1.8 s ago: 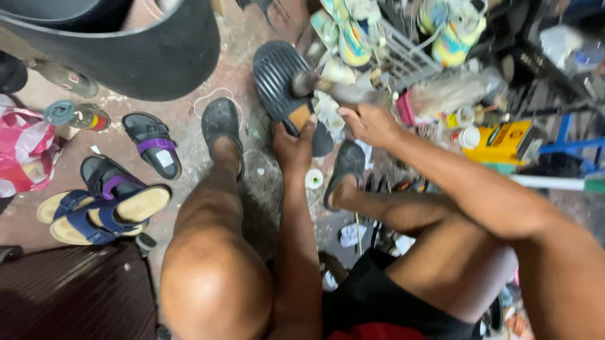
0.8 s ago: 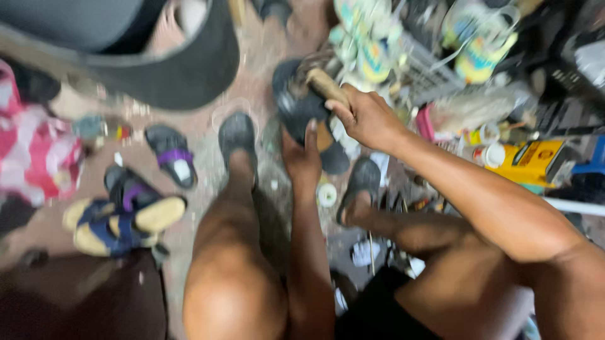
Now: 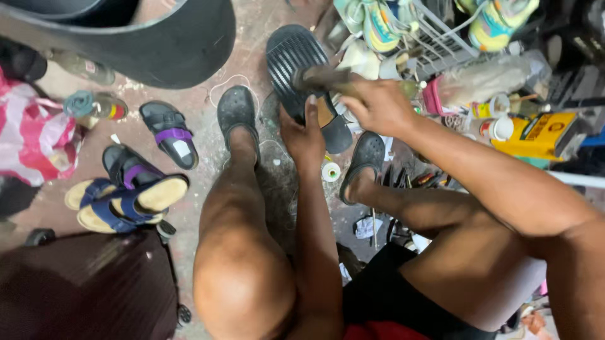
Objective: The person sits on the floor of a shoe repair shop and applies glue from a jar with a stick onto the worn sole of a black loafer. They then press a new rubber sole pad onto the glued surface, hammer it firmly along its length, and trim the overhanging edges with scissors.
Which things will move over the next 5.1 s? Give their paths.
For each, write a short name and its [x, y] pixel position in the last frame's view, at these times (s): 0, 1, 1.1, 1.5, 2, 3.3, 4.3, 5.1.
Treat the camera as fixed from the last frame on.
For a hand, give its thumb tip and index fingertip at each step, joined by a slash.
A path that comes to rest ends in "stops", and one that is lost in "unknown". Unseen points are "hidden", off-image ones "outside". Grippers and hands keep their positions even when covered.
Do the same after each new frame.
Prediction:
black loafer with ribbed rubber sole: [306, 89] [304, 83] [301, 86] [312, 87] [313, 91] [317, 90] [318, 94] [317, 86]
wooden-handled hammer: [338, 82] [342, 80] [337, 63] outside outside outside [328, 36] [364, 49]
left hand: [313, 92]/[288, 85] [302, 87]/[284, 80] [302, 87]/[287, 77] [312, 89]/[289, 78] [315, 92]/[290, 80] [319, 96]/[298, 81] [321, 93]/[293, 82] [317, 88]/[290, 81]
right hand: [341, 96]/[347, 87] [345, 96]/[345, 79] [346, 91]/[354, 83] [363, 15]/[368, 16] [326, 21]/[336, 22] [326, 8]/[342, 28] [343, 63]/[350, 53] [370, 71]/[378, 71]

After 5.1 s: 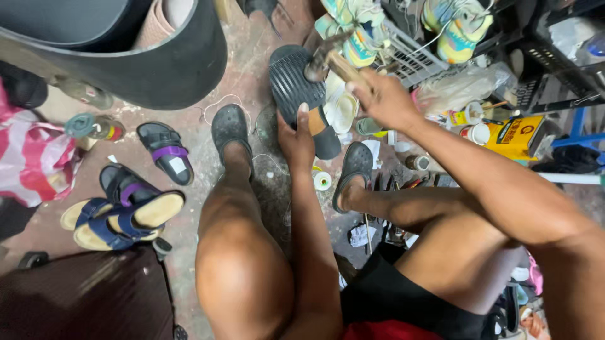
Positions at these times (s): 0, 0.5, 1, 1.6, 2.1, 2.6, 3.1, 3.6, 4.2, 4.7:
black loafer with ribbed rubber sole: [302, 100] [297, 101] [304, 105] [304, 92] [290, 55] [528, 101] [497, 153] [374, 155] [376, 270] [362, 293]
wooden-handled hammer: [341, 66] [504, 139] [519, 136] [538, 138] [572, 138] [599, 144] outside [499, 210] [504, 332] [425, 331]
left hand: [303, 101]/[278, 97] [316, 133]/[304, 126] [315, 135]/[305, 138] [312, 102]/[314, 116] [290, 25]/[275, 21] [500, 174]/[465, 97] [449, 219]/[407, 130] [342, 182]/[359, 139] [352, 298]/[353, 256] [325, 300]/[300, 310]
right hand: [348, 84]/[356, 84] [483, 171]/[457, 170] [498, 164]/[480, 161] [520, 173]/[498, 170] [560, 177]/[529, 164] [546, 150]/[538, 144] [497, 218]/[531, 205] [470, 213]/[485, 199] outside outside/[417, 322]

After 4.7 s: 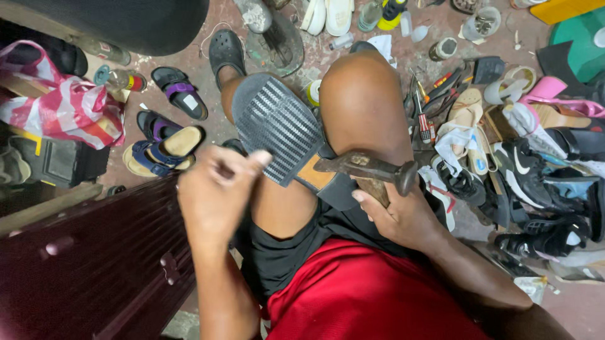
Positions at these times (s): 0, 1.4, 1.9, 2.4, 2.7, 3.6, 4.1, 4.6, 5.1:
black loafer with ribbed rubber sole: [295, 146] [261, 174] [261, 185] [248, 178] [249, 183] [319, 171] [321, 170] [323, 171] [339, 167]
wooden-handled hammer: [371, 179] [322, 184] [332, 192] [273, 153] [303, 131] [386, 185] [372, 133] [380, 148] [465, 144]
left hand: [257, 156]/[238, 168] [241, 147]/[191, 121] [210, 158]/[182, 138] [209, 152]/[179, 131] [213, 155]/[184, 130] [325, 153]/[320, 138] [327, 158]/[324, 141] [330, 158]/[325, 139] [351, 171]/[346, 149]
right hand: [360, 195]/[361, 172] [303, 189]/[309, 168] [316, 202]/[318, 187] [261, 169]/[256, 144] [286, 153]/[291, 147] [368, 192]/[365, 181] [359, 150]/[356, 136] [359, 161]/[358, 144] [452, 154]/[435, 144]

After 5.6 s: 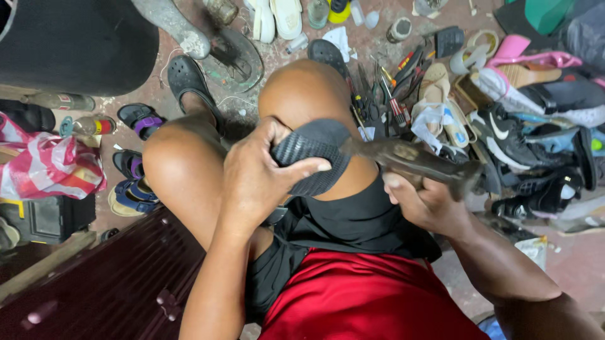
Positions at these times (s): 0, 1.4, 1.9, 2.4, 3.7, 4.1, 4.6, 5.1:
black loafer with ribbed rubber sole: [307, 162] [291, 161] [264, 144] [263, 139] [261, 140] [267, 140] [262, 142] [259, 139]
wooden-handled hammer: [406, 167] [395, 112] [388, 132] [396, 176] [390, 189] [403, 185] [395, 188] [382, 155]
left hand: [325, 165]/[281, 149] [299, 207]/[297, 206] [294, 159]/[256, 131] [296, 152]/[255, 126] [294, 153]/[255, 130] [294, 152]/[261, 132] [292, 157]/[257, 134] [292, 154]/[255, 127]
right hand: [390, 175]/[387, 172] [359, 133]/[373, 117] [365, 148]/[366, 133] [383, 185]/[377, 183] [372, 200]/[371, 187] [385, 197]/[380, 186] [382, 199]/[378, 185] [365, 166]/[362, 158]

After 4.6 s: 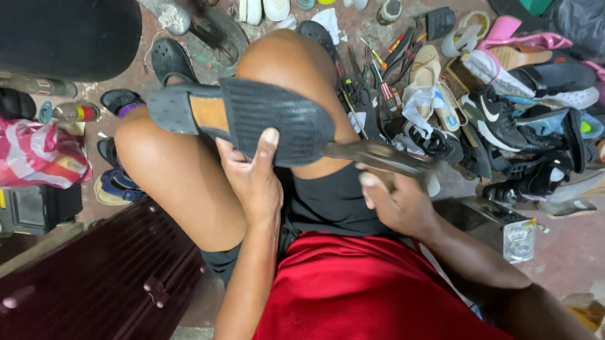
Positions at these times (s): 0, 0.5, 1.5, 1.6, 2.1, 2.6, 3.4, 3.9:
black loafer with ribbed rubber sole: [242, 118] [240, 116] [244, 133] [244, 132] [243, 135] [238, 132] [178, 146] [249, 171]
wooden-handled hammer: [380, 166] [366, 132] [348, 139] [338, 132] [277, 101] [298, 116] [381, 123] hidden
left hand: [273, 133]/[238, 110] [273, 131]/[236, 104] [280, 155]/[247, 120] [279, 154]/[246, 118] [279, 158]/[249, 122] [279, 155]/[238, 115] [237, 155]/[215, 136] [238, 166]/[224, 177]
right hand: [366, 178]/[363, 164] [348, 144]/[346, 136] [337, 154]/[336, 140] [325, 148]/[325, 131] [271, 123]/[270, 106] [284, 131]/[281, 113] [375, 127]/[378, 121] [385, 95]/[389, 93]

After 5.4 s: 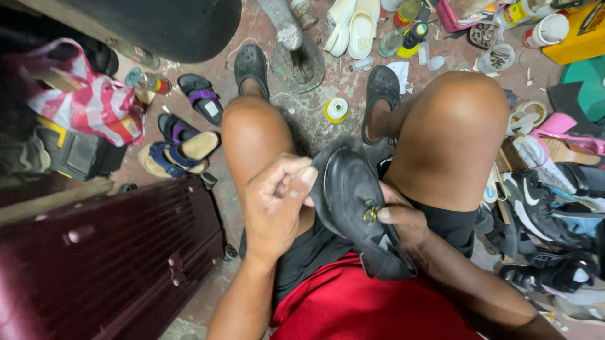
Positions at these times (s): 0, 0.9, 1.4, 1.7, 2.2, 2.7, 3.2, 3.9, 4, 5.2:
black loafer with ribbed rubber sole: [359, 206] [349, 164] [363, 162] [372, 163] [374, 156] [312, 154] [280, 100] [297, 98] [298, 97] [294, 124]
dark metal scissors: hidden hidden hidden hidden hidden hidden hidden [412, 129] [412, 129] [362, 187]
left hand: [309, 176]/[314, 171] [345, 215]/[318, 146] [347, 177]/[336, 140] [361, 187]/[344, 141] [361, 175]/[339, 131] [320, 148]/[324, 129] [277, 105]/[286, 93] [316, 117]/[306, 104] [315, 115]/[307, 104] [306, 136]/[306, 116]
right hand: [383, 215]/[348, 183] [385, 180]/[378, 159] [397, 174]/[380, 171] [406, 174]/[391, 169] [392, 211]/[400, 153] [382, 225]/[378, 168] outside [404, 138]/[414, 139] [403, 137]/[414, 138] [348, 235]/[390, 214]

